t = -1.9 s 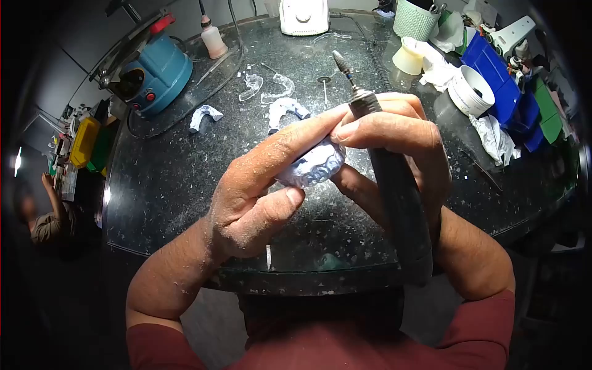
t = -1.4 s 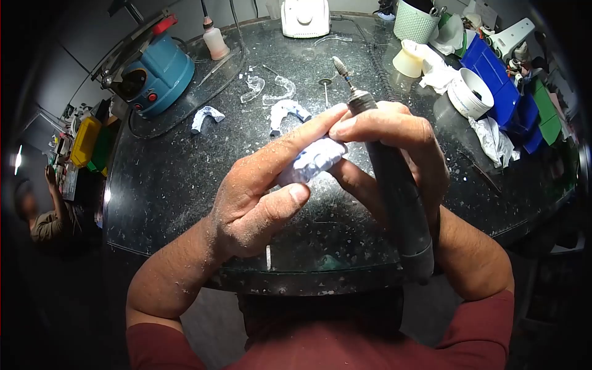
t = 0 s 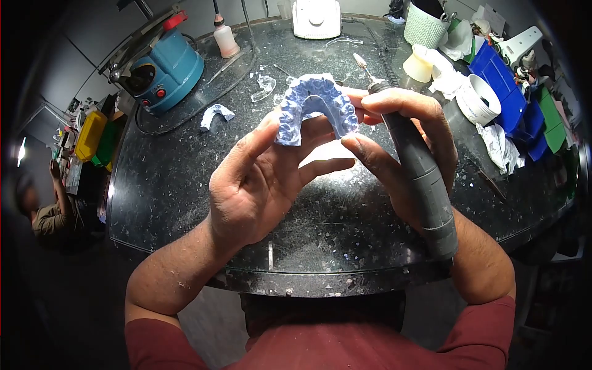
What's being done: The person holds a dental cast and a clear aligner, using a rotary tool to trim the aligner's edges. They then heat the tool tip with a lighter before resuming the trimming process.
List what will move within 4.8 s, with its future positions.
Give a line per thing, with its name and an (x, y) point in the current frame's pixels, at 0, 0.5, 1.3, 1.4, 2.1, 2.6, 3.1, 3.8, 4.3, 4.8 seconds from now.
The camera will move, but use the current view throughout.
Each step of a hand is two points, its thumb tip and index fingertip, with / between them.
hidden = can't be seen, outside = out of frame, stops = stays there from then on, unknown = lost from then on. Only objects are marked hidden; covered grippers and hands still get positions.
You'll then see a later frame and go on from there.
left hand: (256, 124)/(318, 96) (266, 117)/(315, 95) (251, 113)/(318, 99) (241, 114)/(320, 101) unknown

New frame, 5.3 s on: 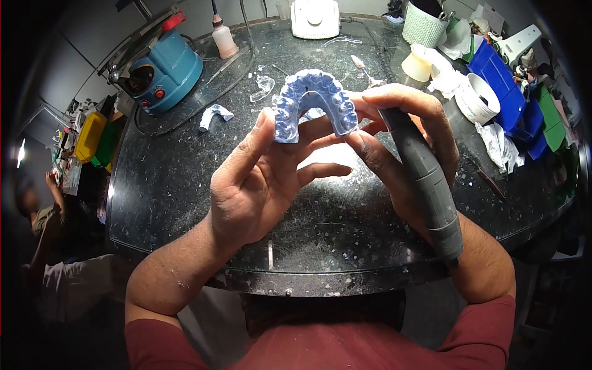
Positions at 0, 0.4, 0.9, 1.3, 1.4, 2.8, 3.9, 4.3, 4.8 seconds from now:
blue dental cast: (313, 84) (307, 99) (334, 156) (335, 163) (334, 164) (343, 158) (337, 163) (344, 163) (348, 152)
gray rotary handpiece: (423, 167) (411, 169) (393, 195) (392, 198) (390, 198) (405, 197) (394, 209) (417, 194) (430, 180)
right hand: (357, 142)/(375, 96) (345, 152)/(366, 96) (348, 171)/(351, 134) (350, 181)/(336, 141) (349, 180)/(335, 139) (360, 159)/(363, 126) (359, 174)/(357, 143) (352, 165)/(360, 128) (360, 159)/(379, 105)

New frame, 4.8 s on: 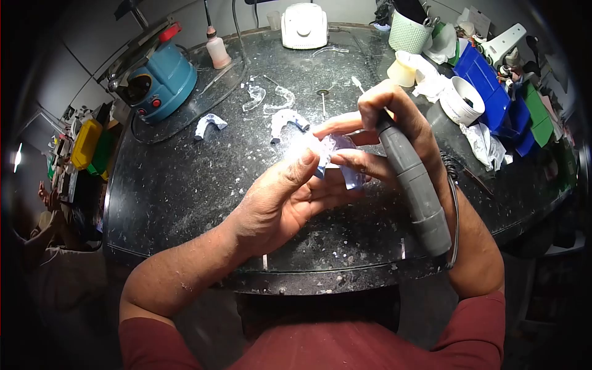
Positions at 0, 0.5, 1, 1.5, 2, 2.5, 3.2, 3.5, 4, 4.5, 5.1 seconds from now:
blue dental cast: (333, 155) (316, 135) (316, 133) (295, 123) (323, 167) stops
clear dental aligner: (340, 148) (322, 127) (321, 126) (353, 87) (309, 131) (294, 122) (300, 130) (302, 133) stops
gray rotary handpiece: (410, 178) (404, 172) (361, 186) (392, 156) (387, 180) (448, 112) (409, 133) (417, 139) (422, 134) (411, 140) (415, 138)
left hand: (306, 145)/(338, 146) (305, 147)/(316, 123) (308, 146)/(309, 126) (267, 126)/(291, 114) (287, 130)/(305, 139) (263, 121)/(284, 126) (273, 124)/(290, 129) stops
right hand: (344, 161)/(360, 111) (341, 143)/(364, 111) (331, 149)/(347, 125) (361, 106)/(382, 99) (336, 143)/(354, 126) (384, 88)/(375, 86) (373, 112)/(363, 81) (364, 124)/(356, 107) (371, 120)/(362, 109) (382, 134)/(363, 117) (364, 130)/(356, 113)

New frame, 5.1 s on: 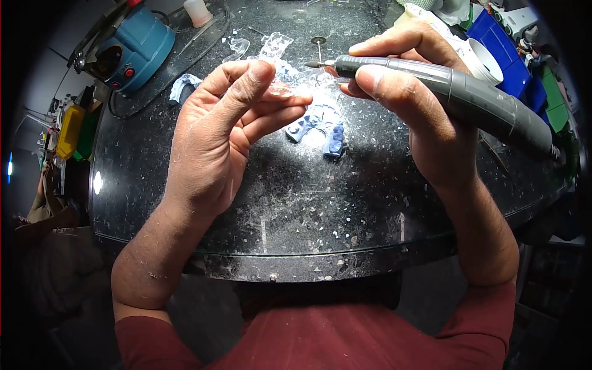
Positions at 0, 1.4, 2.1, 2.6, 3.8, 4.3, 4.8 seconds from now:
clear dental aligner: (290, 80) (290, 81) (291, 83) (292, 84) (295, 84) (294, 79) (282, 65)
gray rotary handpiece: (448, 91) (438, 107) (437, 108) (435, 110) (436, 114) (435, 131) (435, 146)
left hand: (247, 70)/(271, 74) (260, 77)/(275, 76) (261, 80)/(275, 77) (261, 78)/(273, 77) (262, 82)/(275, 76) (274, 93)/(274, 81) (272, 88)/(257, 76)
right hand: (378, 73)/(365, 54) (357, 92)/(352, 59) (355, 95)/(351, 61) (353, 97)/(348, 64) (354, 104)/(348, 70) (346, 112)/(344, 77) (354, 115)/(354, 67)

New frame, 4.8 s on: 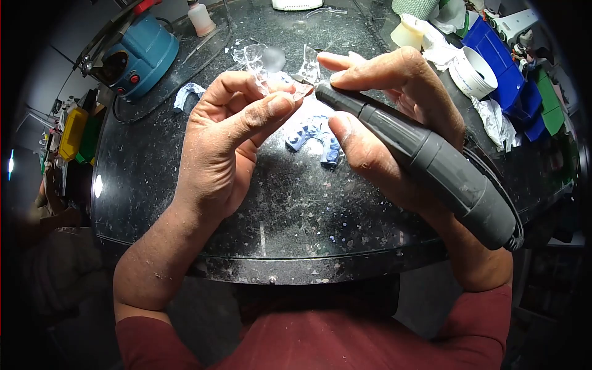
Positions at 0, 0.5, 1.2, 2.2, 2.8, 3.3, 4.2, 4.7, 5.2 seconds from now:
clear dental aligner: (282, 80) (280, 83) (279, 88) (280, 93) (286, 102) (300, 43) (303, 47) stops
gray rotary handpiece: (421, 154) (417, 155) (412, 157) (412, 168) (421, 91) (467, 123) (409, 187) (411, 187) (417, 189)
left hand: (273, 101)/(259, 90) (280, 109)/(266, 96) (290, 115)/(268, 103) (296, 121)/(275, 105) (273, 108)/(266, 76) (273, 92)/(280, 93) (281, 104)/(291, 107) stops

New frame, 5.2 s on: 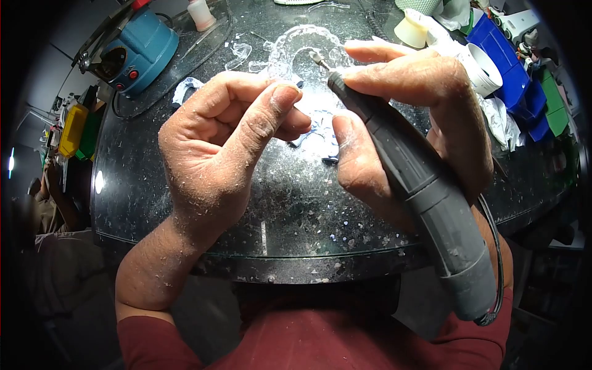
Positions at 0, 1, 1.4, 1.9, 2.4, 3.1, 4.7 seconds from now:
clear dental aligner: (305, 38) (309, 41) (310, 43) (311, 44) (312, 46) (278, 31) (284, 149)
gray rotary handpiece: (422, 189) (425, 179) (424, 180) (417, 187) (423, 181) (459, 125) (437, 142)
left hand: (280, 99)/(291, 97) (279, 99)/(289, 93) (285, 108)/(293, 93) (288, 107)/(293, 95) (288, 111)/(295, 94) (252, 73)/(267, 80) (295, 108)/(334, 123)
right hand: (336, 115)/(375, 93) (357, 108)/(357, 72) (351, 109)/(345, 68) (336, 124)/(352, 95) (352, 119)/(361, 90) (363, 61)/(379, 21) (350, 105)/(390, 71)

